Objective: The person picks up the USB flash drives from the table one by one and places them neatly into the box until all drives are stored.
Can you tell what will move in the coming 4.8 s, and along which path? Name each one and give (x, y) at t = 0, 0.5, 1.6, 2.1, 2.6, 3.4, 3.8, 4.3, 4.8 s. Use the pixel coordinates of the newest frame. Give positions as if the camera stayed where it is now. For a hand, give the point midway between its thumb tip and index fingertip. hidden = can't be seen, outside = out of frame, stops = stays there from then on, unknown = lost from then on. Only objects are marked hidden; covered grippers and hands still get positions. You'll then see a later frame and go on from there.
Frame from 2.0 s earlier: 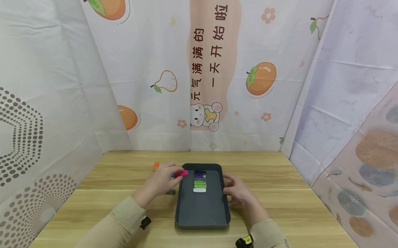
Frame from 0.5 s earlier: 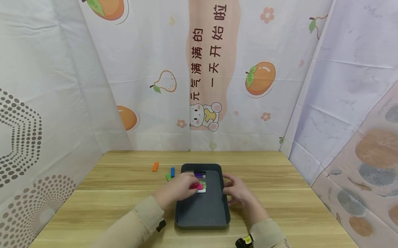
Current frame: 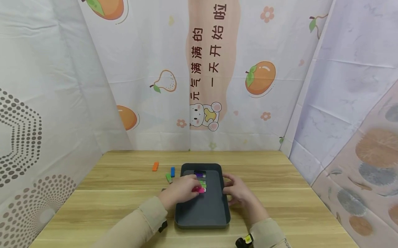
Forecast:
left hand: (198, 195) (200, 197) (200, 198) (200, 198) (200, 190) (187, 176) (181, 171) (173, 170) (170, 180)

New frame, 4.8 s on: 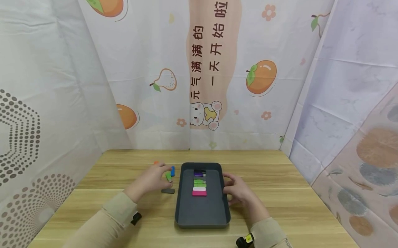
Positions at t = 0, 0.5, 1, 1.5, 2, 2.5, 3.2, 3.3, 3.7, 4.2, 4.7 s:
gray USB flash drive: (168, 191) (168, 191) (169, 190) (169, 190) (170, 190) (170, 190) (171, 191) (170, 190) (168, 183) (166, 176) (165, 174)
left hand: (170, 179) (170, 189) (168, 193) (168, 194) (168, 196) (169, 195) (168, 195) (168, 195) (167, 189) (165, 179) (165, 176)

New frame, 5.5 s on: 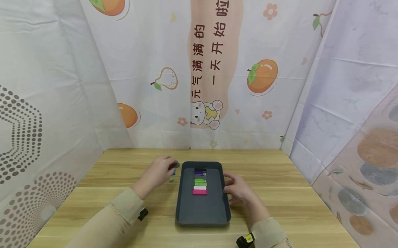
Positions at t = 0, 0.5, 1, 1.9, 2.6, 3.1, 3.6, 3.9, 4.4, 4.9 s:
gray USB flash drive: (174, 166) (179, 167) (187, 173) (197, 185) (201, 191) (202, 194) stops
left hand: (174, 168) (180, 170) (189, 177) (198, 189) (201, 195) (202, 198) stops

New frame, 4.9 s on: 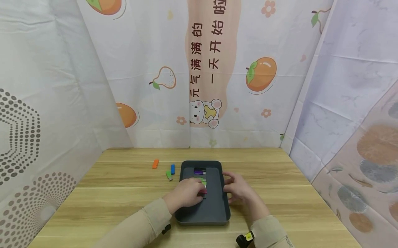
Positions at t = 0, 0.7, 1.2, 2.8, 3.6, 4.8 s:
left hand: (202, 198) (196, 175) (188, 162) (162, 152) (156, 162) (153, 179)

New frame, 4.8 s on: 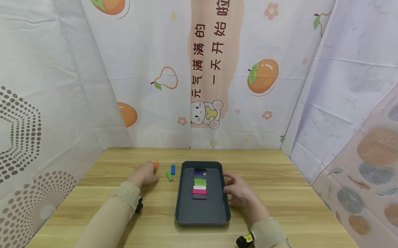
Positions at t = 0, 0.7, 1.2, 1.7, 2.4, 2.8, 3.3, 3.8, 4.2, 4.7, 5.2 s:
orange USB flash drive: (156, 165) (155, 170) (156, 170) (157, 171) (156, 171) (156, 165) (163, 157) (174, 157) (184, 163) (193, 172) (197, 181)
left hand: (153, 179) (152, 175) (150, 177) (150, 176) (150, 176) (154, 169) (160, 160) (172, 159) (183, 165) (192, 176) (196, 185)

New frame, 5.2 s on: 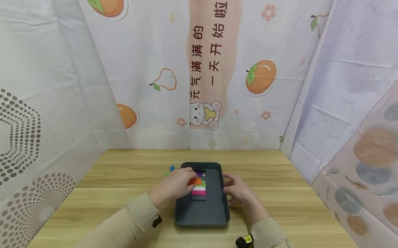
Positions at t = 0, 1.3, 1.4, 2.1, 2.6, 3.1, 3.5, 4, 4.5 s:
orange USB flash drive: (196, 182) (200, 199) (200, 199) (201, 202) stops
left hand: (195, 186) (198, 203) (198, 203) (199, 206) (199, 207) (199, 207) (199, 200) (197, 186) (190, 176)

